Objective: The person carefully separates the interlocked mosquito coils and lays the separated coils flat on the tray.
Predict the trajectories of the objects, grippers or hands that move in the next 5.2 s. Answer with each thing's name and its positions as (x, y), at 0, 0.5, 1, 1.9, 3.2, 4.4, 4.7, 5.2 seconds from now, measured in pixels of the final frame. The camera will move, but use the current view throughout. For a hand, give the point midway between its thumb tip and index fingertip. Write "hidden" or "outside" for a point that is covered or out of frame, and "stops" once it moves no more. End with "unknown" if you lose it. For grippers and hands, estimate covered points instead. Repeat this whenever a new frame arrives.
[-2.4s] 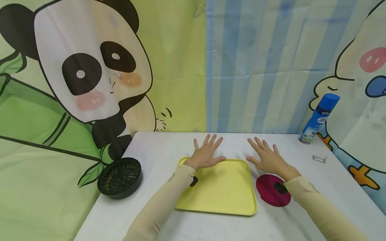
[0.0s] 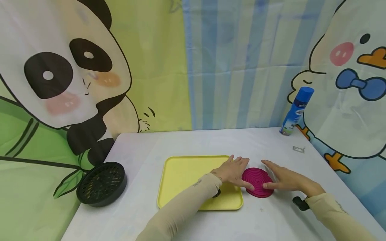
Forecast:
magenta spiral mosquito coil: (258, 182) (258, 182) (259, 182) (260, 183) (261, 182) (260, 175) (260, 173) (258, 168)
magenta spiral mosquito coil: (258, 182) (258, 182) (260, 182) (260, 183) (262, 182) (261, 175) (261, 173) (259, 168)
right hand: (261, 176) (262, 181) (262, 183) (260, 180) (262, 183) (270, 169) stops

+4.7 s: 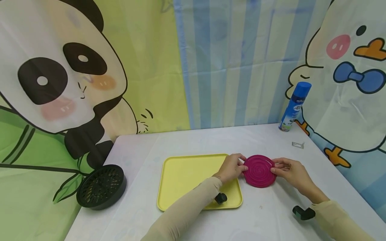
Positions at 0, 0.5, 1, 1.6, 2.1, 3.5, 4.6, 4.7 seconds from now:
magenta spiral mosquito coil: (259, 171) (257, 166) (254, 158) (247, 152) (240, 148) (242, 142) stops
magenta spiral mosquito coil: (260, 171) (257, 166) (255, 158) (247, 152) (240, 148) (242, 143) stops
left hand: (247, 166) (245, 161) (242, 155) (234, 149) (227, 146) (228, 141) stops
right hand: (271, 167) (269, 165) (267, 157) (260, 149) (252, 145) (256, 141) stops

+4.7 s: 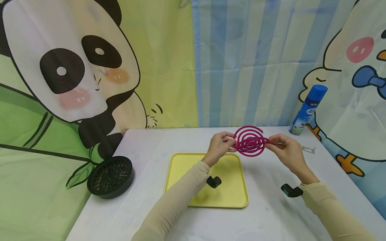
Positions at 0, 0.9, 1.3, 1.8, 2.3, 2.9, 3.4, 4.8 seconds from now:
magenta spiral mosquito coil: (249, 141) (250, 147) (251, 149) (254, 150) (255, 155) (256, 156) (254, 155) (251, 152)
magenta spiral mosquito coil: (251, 143) (253, 148) (254, 151) (256, 151) (257, 155) (259, 157) (259, 154) (257, 153)
left hand: (235, 139) (239, 143) (241, 143) (243, 144) (247, 151) (251, 152) (251, 151) (248, 150)
right hand: (266, 144) (260, 146) (260, 149) (263, 149) (262, 152) (261, 151) (259, 151) (258, 149)

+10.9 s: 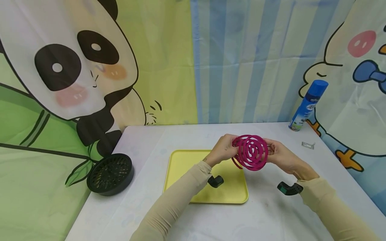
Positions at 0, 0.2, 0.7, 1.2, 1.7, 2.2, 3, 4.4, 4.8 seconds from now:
magenta spiral mosquito coil: (248, 151) (247, 154) (249, 156) (249, 153) (249, 151) (249, 150) (248, 152) (243, 147) (240, 145)
magenta spiral mosquito coil: (253, 153) (253, 155) (255, 158) (254, 154) (253, 151) (253, 150) (254, 153) (251, 146) (250, 145)
left hand: (243, 149) (243, 150) (245, 153) (244, 148) (244, 145) (242, 145) (245, 147) (238, 142) (236, 143)

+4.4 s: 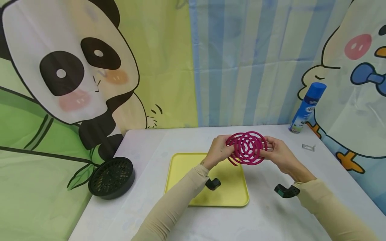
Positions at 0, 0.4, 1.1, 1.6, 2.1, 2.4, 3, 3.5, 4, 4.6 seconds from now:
magenta spiral mosquito coil: (242, 149) (240, 147) (240, 148) (239, 147) (239, 148) (238, 149) (231, 149) (228, 145) (225, 145) (222, 145)
left hand: (238, 144) (236, 145) (235, 145) (234, 145) (233, 146) (233, 147) (228, 147) (224, 145) (221, 145) (217, 144)

